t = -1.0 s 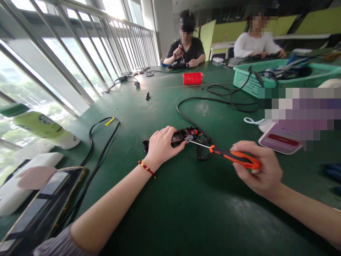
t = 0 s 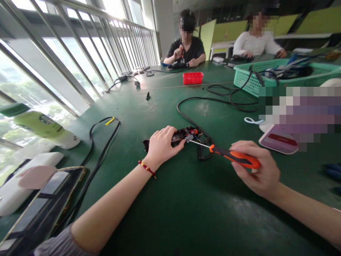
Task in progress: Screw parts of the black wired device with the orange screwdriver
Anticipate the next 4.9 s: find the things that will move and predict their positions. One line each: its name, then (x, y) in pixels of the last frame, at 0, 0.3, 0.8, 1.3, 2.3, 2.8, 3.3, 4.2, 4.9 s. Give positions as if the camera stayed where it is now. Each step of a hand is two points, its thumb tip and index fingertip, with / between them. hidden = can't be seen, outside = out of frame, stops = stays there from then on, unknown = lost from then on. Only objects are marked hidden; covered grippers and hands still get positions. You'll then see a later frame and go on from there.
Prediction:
orange and black screwdriver: (230, 154) (230, 155) (227, 147) (204, 106) (201, 94) (201, 100) (202, 100) (197, 98) (201, 100)
black wired device: (178, 138) (178, 138) (177, 137) (179, 124) (179, 119) stops
left hand: (183, 140)/(176, 136) (183, 141)/(176, 136) (181, 141)/(176, 136) (183, 128)/(179, 123) (182, 122)/(177, 119) stops
right hand: (231, 164)/(234, 151) (244, 164)/(234, 149) (238, 153)/(235, 144) (208, 101)/(203, 103) (202, 91)/(201, 93) (202, 98)/(202, 103) (202, 97)/(204, 102) (195, 94)/(197, 102) (198, 98)/(203, 106)

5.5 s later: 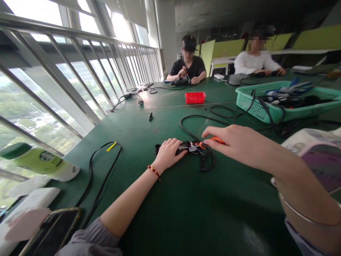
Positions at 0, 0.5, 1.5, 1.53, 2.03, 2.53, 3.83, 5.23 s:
orange and black screwdriver: (208, 142) (206, 140) (205, 134) (205, 135) (206, 141) (206, 139) (209, 150) (208, 139)
right hand: (207, 141)/(209, 143) (203, 134)/(204, 135) (204, 133)/(203, 127) (204, 133)/(203, 127) (201, 133)/(204, 135) (204, 129)/(205, 136) (210, 147)/(218, 153) (208, 139)/(209, 137)

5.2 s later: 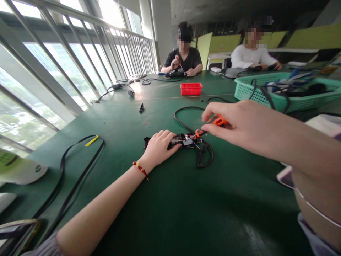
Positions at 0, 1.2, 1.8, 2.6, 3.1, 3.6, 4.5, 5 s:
orange and black screwdriver: (207, 128) (174, 201) (175, 197) (173, 198) (181, 167) (202, 143) (205, 140) (205, 141)
black wired device: (177, 140) (178, 143) (144, 151) (77, 164) (73, 162) (174, 154) (176, 143) (176, 143)
left hand: (180, 145)/(176, 139) (178, 147)/(175, 140) (148, 154)/(143, 150) (92, 165)/(76, 163) (85, 159)/(71, 156) (171, 161)/(171, 151) (112, 171)/(118, 162) (145, 180)/(153, 175)
right hand: (206, 127)/(207, 126) (172, 218)/(171, 205) (174, 221)/(169, 205) (176, 221)/(170, 207) (187, 179)/(178, 176) (201, 153)/(194, 139) (205, 151)/(198, 139) (205, 152)/(197, 139)

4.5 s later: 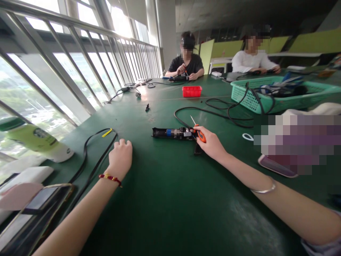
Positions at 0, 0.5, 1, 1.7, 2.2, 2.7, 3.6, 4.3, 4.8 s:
orange and black screwdriver: (199, 131) (199, 131) (198, 130) (191, 137) (192, 137) (192, 137) (192, 136) (193, 134) (191, 138)
left hand: (126, 152)/(129, 147) (151, 157)/(157, 156) (182, 146)/(184, 147) (176, 136)/(180, 135) (176, 138)/(180, 138) (178, 138)/(181, 136) (175, 141)/(179, 138) (181, 146)/(182, 147) (181, 143)/(183, 143)
right hand: (199, 139)/(193, 130) (199, 140)/(193, 130) (198, 138)/(193, 124) (192, 144)/(184, 137) (192, 144)/(185, 137) (192, 144)/(185, 137) (192, 143)/(185, 136) (194, 141)/(187, 134) (192, 144)/(184, 138)

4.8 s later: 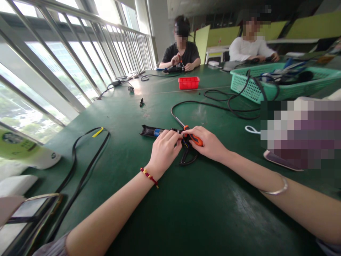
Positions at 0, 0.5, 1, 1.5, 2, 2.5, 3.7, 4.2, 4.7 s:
orange and black screwdriver: (191, 134) (192, 133) (194, 132) (199, 143) (195, 160) (195, 158) (170, 117) (168, 124) (170, 113)
left hand: (180, 141)/(182, 141) (181, 141)/(184, 140) (181, 141)/(182, 141) (179, 139)/(176, 129) (178, 140)/(174, 127) (178, 140)/(175, 128) stops
right hand: (192, 142)/(183, 134) (192, 141)/(188, 129) (195, 139)/(191, 132) (195, 146)/(198, 143) (189, 163)/(192, 161) (189, 161)/(192, 158) (158, 105)/(180, 111) (157, 114)/(172, 117) (161, 100)/(179, 109)

